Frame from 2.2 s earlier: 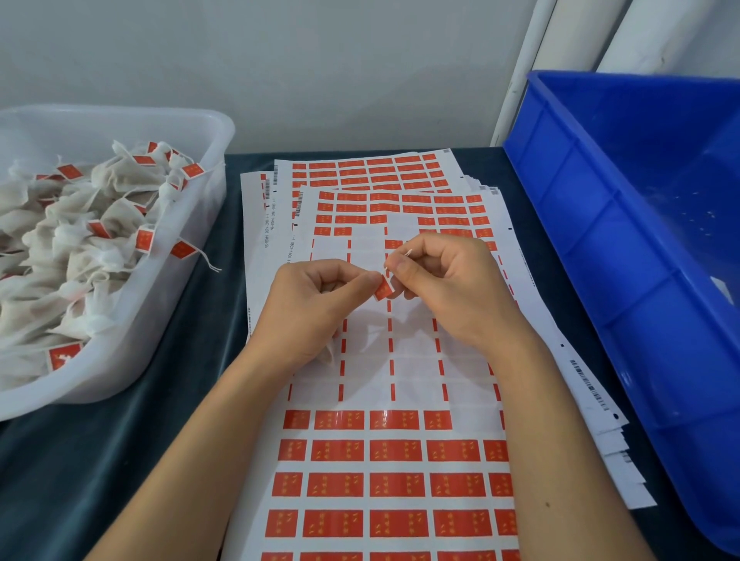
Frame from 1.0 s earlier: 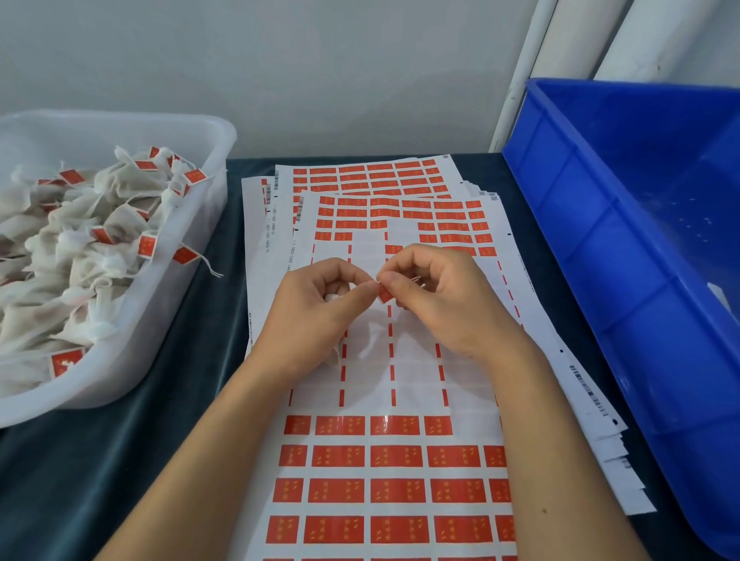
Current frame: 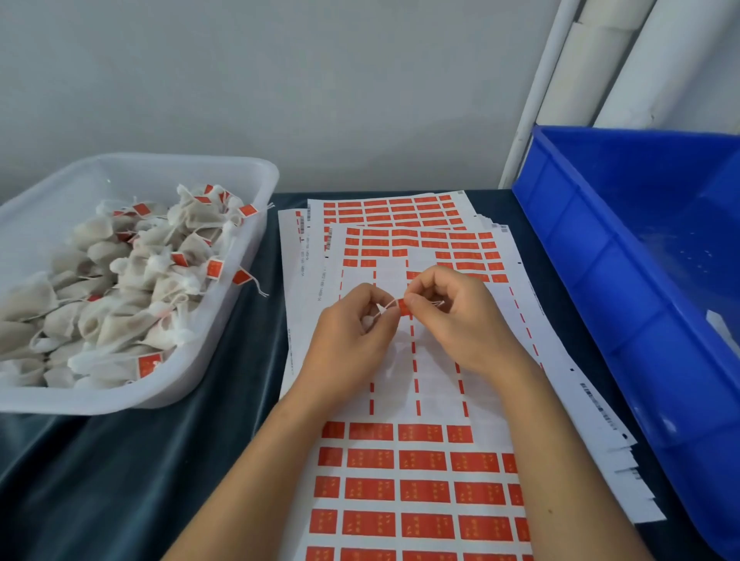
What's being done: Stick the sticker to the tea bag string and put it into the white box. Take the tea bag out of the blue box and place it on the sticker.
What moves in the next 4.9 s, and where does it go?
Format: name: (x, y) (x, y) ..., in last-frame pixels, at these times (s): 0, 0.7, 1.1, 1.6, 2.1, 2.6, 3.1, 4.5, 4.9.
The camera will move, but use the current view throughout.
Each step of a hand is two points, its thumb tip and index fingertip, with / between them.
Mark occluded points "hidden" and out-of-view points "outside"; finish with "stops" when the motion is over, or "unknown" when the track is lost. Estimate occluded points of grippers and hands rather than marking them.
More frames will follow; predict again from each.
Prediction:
tea bag with red tag: (372, 322) (253, 234) (200, 210) hidden hidden hidden hidden hidden hidden
white tea bag with string: hidden hidden hidden hidden outside outside outside (446, 319) (451, 324)
left hand: (396, 302)/(396, 303) (246, 200)/(249, 200) (204, 236)/(210, 226) (283, 232)/(305, 213) (456, 310)/(456, 269) (452, 317)/(449, 272) (451, 315)/(449, 274) (440, 284)/(440, 309) (462, 291)/(453, 316)
right hand: (408, 295)/(406, 297) (315, 284)/(306, 242) (189, 279)/(161, 253) (310, 267)/(292, 269) (474, 278)/(465, 294) (695, 331)/(688, 321) (695, 313)/(682, 315) (432, 276)/(424, 277) (446, 263)/(440, 268)

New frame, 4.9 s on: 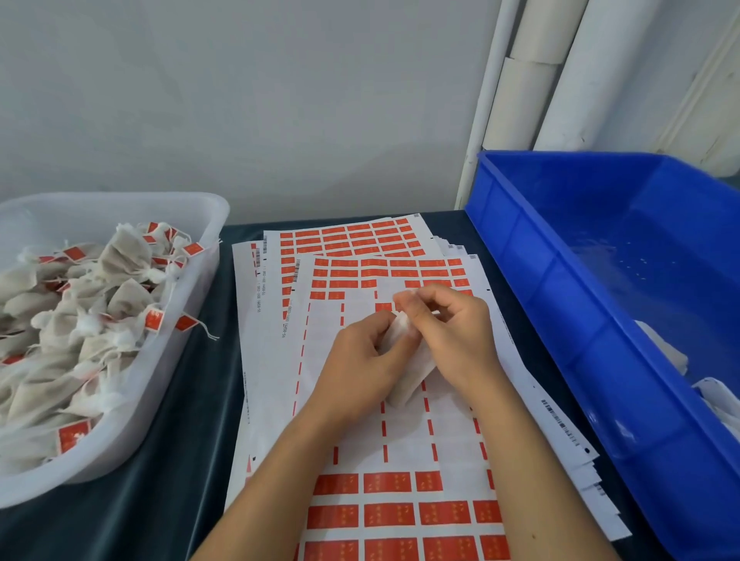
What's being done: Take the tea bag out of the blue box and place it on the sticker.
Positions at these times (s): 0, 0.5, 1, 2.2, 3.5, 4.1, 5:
white tea bag with string: (407, 359) (409, 346) (408, 362) (401, 351) (379, 325) (398, 331) (368, 307)
left hand: (419, 320)/(413, 345) (442, 348)/(419, 359) (421, 344)/(410, 375) (392, 311)/(415, 331) (383, 304)/(399, 326) (396, 314)/(413, 341) (371, 286)/(390, 280)
right hand: (401, 292)/(396, 298) (459, 273)/(446, 289) (466, 268)/(449, 281) (412, 290)/(398, 291) (433, 280)/(432, 243) (418, 292)/(419, 299) (392, 314)/(388, 309)

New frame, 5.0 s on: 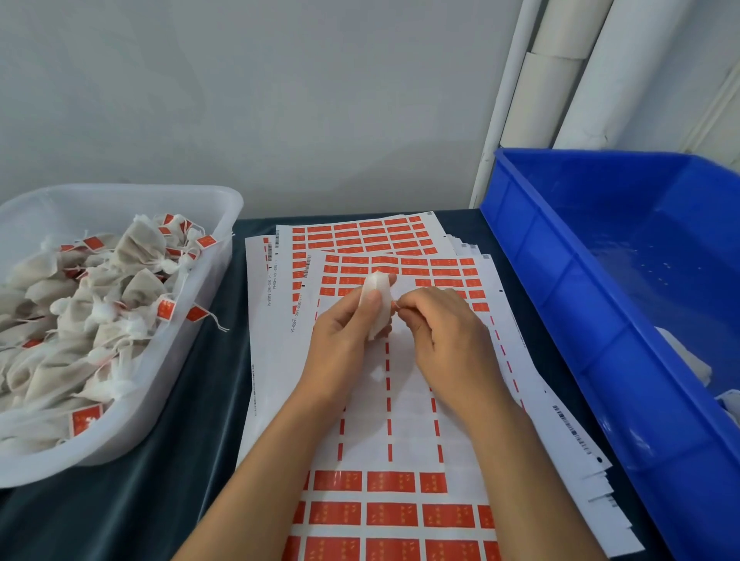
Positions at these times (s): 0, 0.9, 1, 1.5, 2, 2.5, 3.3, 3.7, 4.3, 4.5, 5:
white tea bag with string: (377, 303) (389, 325) (388, 324) (374, 316) (371, 315) (379, 317) (376, 317) (379, 320) (378, 315) (377, 323) (389, 337)
left hand: (381, 282)/(401, 277) (401, 315)/(409, 319) (402, 313)/(411, 318) (385, 304)/(393, 305) (381, 307)/(388, 314) (391, 300)/(406, 323) (390, 305)/(405, 317) (393, 307)/(405, 323) (388, 304)/(401, 300) (382, 313)/(402, 319) (384, 322)/(409, 333)
right hand: (402, 311)/(398, 307) (405, 305)/(402, 306) (404, 306)/(403, 306) (391, 318)/(392, 318) (395, 309)/(391, 296) (399, 303)/(398, 301) (396, 313)/(399, 306) (398, 316)/(405, 313) (410, 298)/(402, 305) (421, 292)/(406, 305) (431, 290)/(421, 302)

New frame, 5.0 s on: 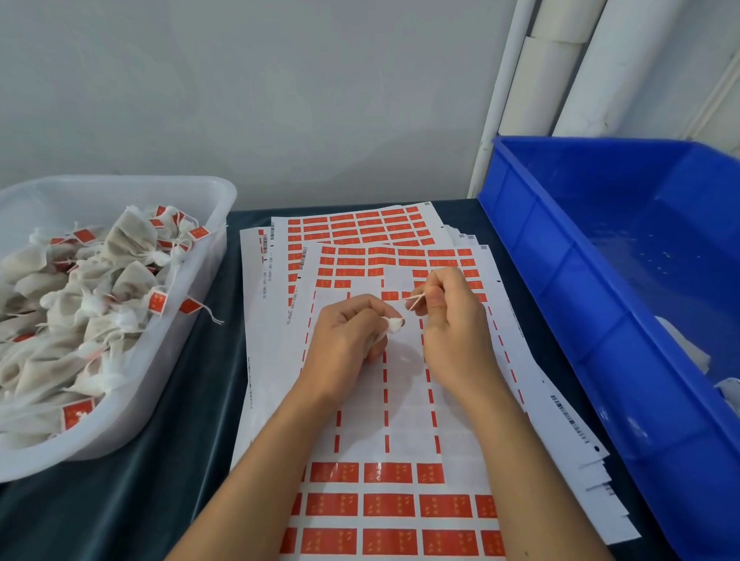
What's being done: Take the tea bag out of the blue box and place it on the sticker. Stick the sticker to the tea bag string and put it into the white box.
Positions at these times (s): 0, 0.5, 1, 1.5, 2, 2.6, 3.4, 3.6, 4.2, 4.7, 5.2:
white tea bag with string: (385, 329) (376, 323) (388, 322) (407, 323) (384, 329) (351, 334) (350, 336) (349, 335) (350, 339) stops
left hand: (381, 313)/(406, 324) (372, 304)/(395, 309) (386, 307)/(403, 318) (403, 309)/(411, 331) (409, 310)/(417, 324) (340, 288)/(359, 292) (339, 293)/(346, 300) (338, 291)/(347, 300) (332, 296)/(344, 301) stops
right hand: (427, 280)/(417, 293) (405, 285)/(395, 311) (418, 274)/(398, 295) (451, 274)/(426, 275) (456, 269)/(434, 291) (395, 293)/(400, 286) (371, 284)/(398, 291) (376, 275)/(399, 290) (379, 282)/(410, 276) (374, 285)/(401, 287) (377, 284)/(402, 284)

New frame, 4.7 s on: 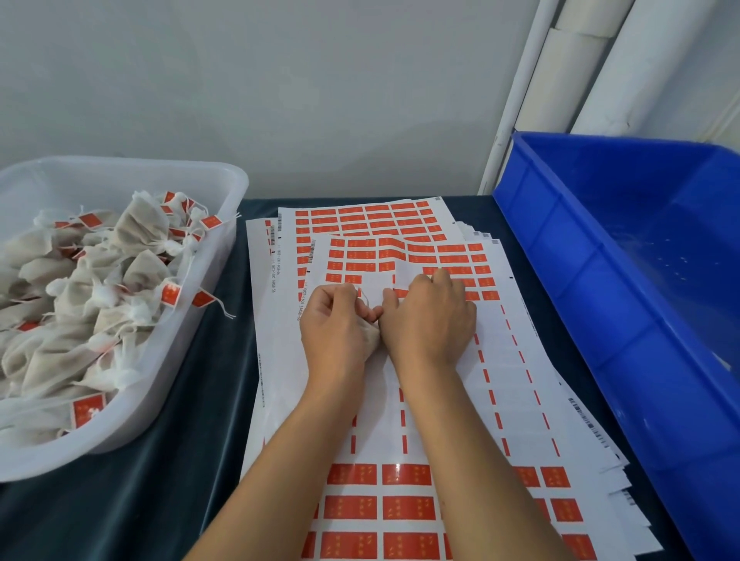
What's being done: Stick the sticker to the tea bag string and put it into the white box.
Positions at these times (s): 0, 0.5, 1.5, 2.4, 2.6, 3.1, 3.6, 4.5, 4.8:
white tea bag with string: (369, 337) (369, 336) (386, 325) hidden hidden hidden hidden hidden hidden
left hand: (352, 293)/(363, 301) (350, 293)/(363, 300) (398, 300)/(399, 309) (405, 308)/(407, 324) (405, 308)/(407, 324) stops
right hand: (388, 282)/(415, 285) (392, 281)/(416, 281) (416, 294)/(445, 289) (424, 291)/(435, 282) (425, 290)/(436, 280) (413, 283)/(428, 281) (417, 282)/(425, 279) (427, 279)/(429, 286) (429, 281)/(427, 285)

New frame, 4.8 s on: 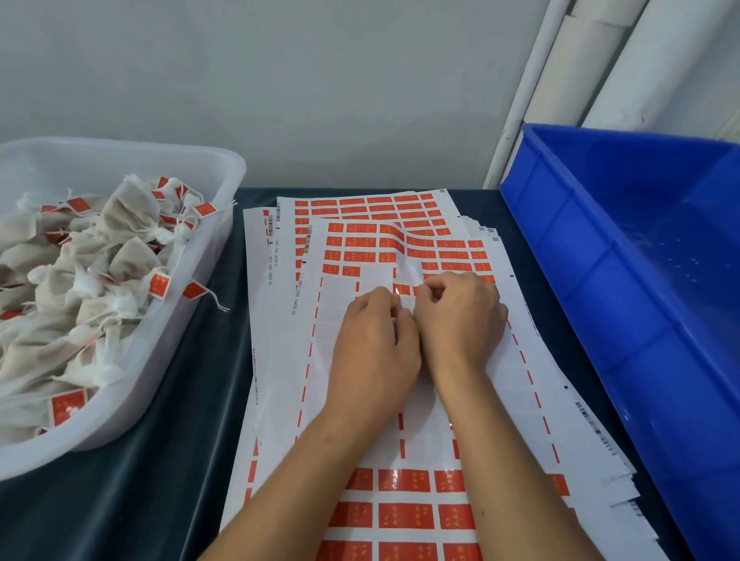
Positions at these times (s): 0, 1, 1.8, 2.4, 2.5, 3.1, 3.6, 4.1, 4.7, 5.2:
white tea bag with string: hidden hidden hidden (390, 330) (391, 330) (389, 330) (388, 328) (399, 333) (398, 349) (389, 363)
red sticker label: hidden hidden (404, 289) (404, 289) (404, 289) (410, 276) (418, 289) (429, 359) (453, 339) (457, 334)
left hand: (401, 304)/(405, 320) (401, 304)/(404, 319) (398, 301)/(402, 318) (367, 277)/(369, 283) (366, 276)/(368, 284) (359, 281)/(363, 288) (364, 278)/(368, 282) (389, 283)/(399, 292) (392, 288)/(402, 299) (407, 302)/(423, 321)
right hand: (433, 277)/(430, 281) (427, 276)/(427, 281) (431, 277)/(428, 279) (413, 284)/(423, 272) (414, 283)/(423, 265) (417, 278)/(427, 257) (445, 251)/(439, 253) (406, 290)/(394, 274) (433, 281)/(419, 287) (435, 280)/(420, 287)

